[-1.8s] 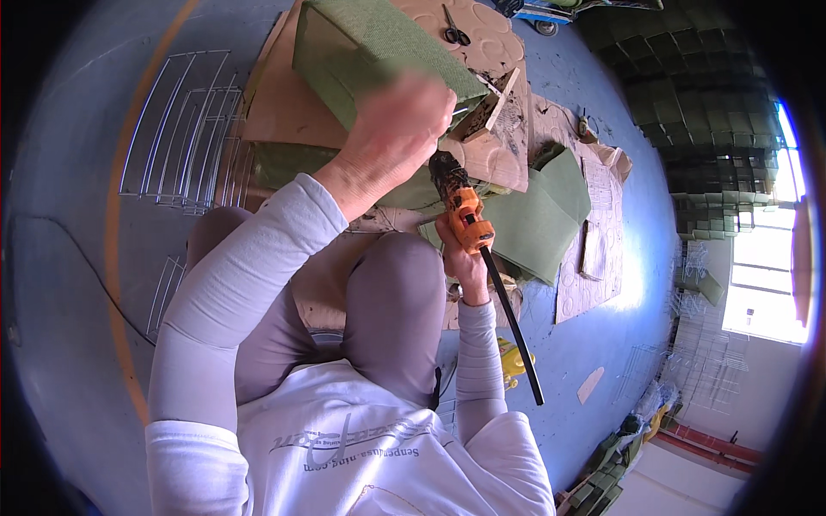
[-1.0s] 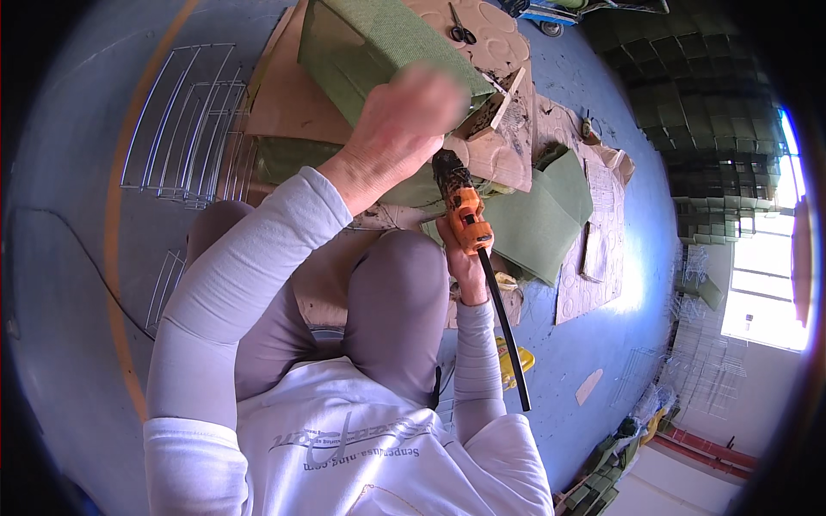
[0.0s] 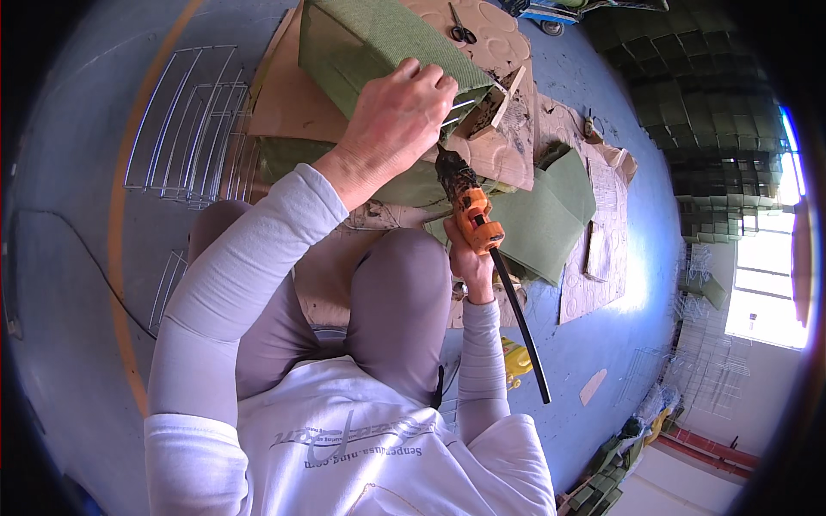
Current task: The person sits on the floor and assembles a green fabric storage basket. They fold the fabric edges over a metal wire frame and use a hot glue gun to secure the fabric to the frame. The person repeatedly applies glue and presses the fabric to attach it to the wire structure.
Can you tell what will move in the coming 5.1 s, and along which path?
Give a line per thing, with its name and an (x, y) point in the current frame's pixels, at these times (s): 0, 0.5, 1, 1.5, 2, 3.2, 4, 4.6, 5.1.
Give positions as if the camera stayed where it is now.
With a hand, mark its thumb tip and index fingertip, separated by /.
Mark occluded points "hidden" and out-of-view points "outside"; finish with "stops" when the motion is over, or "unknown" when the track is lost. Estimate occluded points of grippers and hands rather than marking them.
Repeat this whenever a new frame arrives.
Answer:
left hand: (431, 108)/(439, 94) (430, 106)/(437, 90) (428, 104)/(438, 83) (428, 101)/(437, 81) (427, 94)/(434, 77) (427, 90)/(433, 75) (424, 90)/(433, 75) stops

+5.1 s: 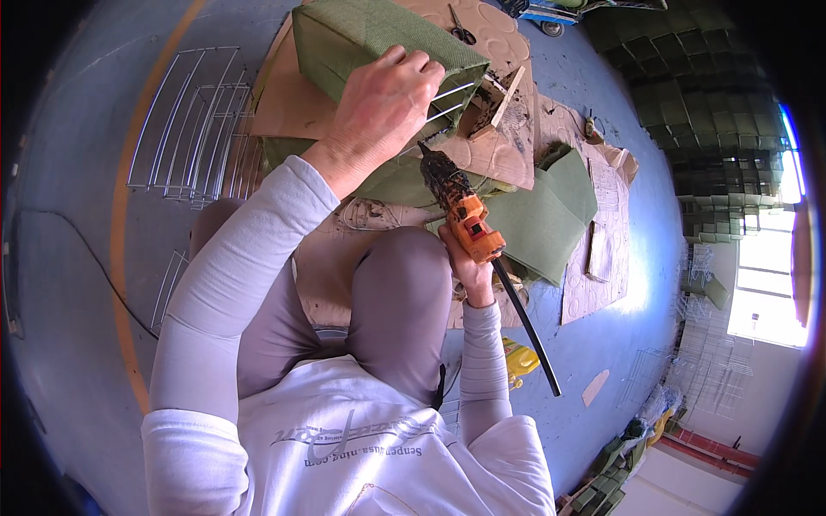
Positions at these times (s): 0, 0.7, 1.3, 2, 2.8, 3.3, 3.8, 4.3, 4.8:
green fabric wire-frame basket: (382, 62) (381, 65) (382, 67) (383, 66) (381, 65) (384, 58) (380, 46) stops
orange hot glue gun: (467, 213) (469, 216) (467, 214) (464, 217) (468, 211) (479, 203) (487, 175) (508, 177) (517, 195)
left hand: (420, 92)/(430, 75) (415, 88)/(425, 68) (412, 84)/(422, 66) (411, 77)/(421, 63) (410, 74)/(411, 73) (392, 56)/(400, 38) (365, 27)/(369, 10) (350, 25)/(355, 7) (346, 27)/(351, 7)
right hand: (439, 230)/(445, 223) (445, 244)/(441, 229) (442, 244)/(438, 226) (438, 237)/(445, 230) (438, 239)/(444, 231) (450, 219)/(451, 210) (468, 170)/(468, 158) (496, 166)/(495, 158) (513, 185)/(509, 174)

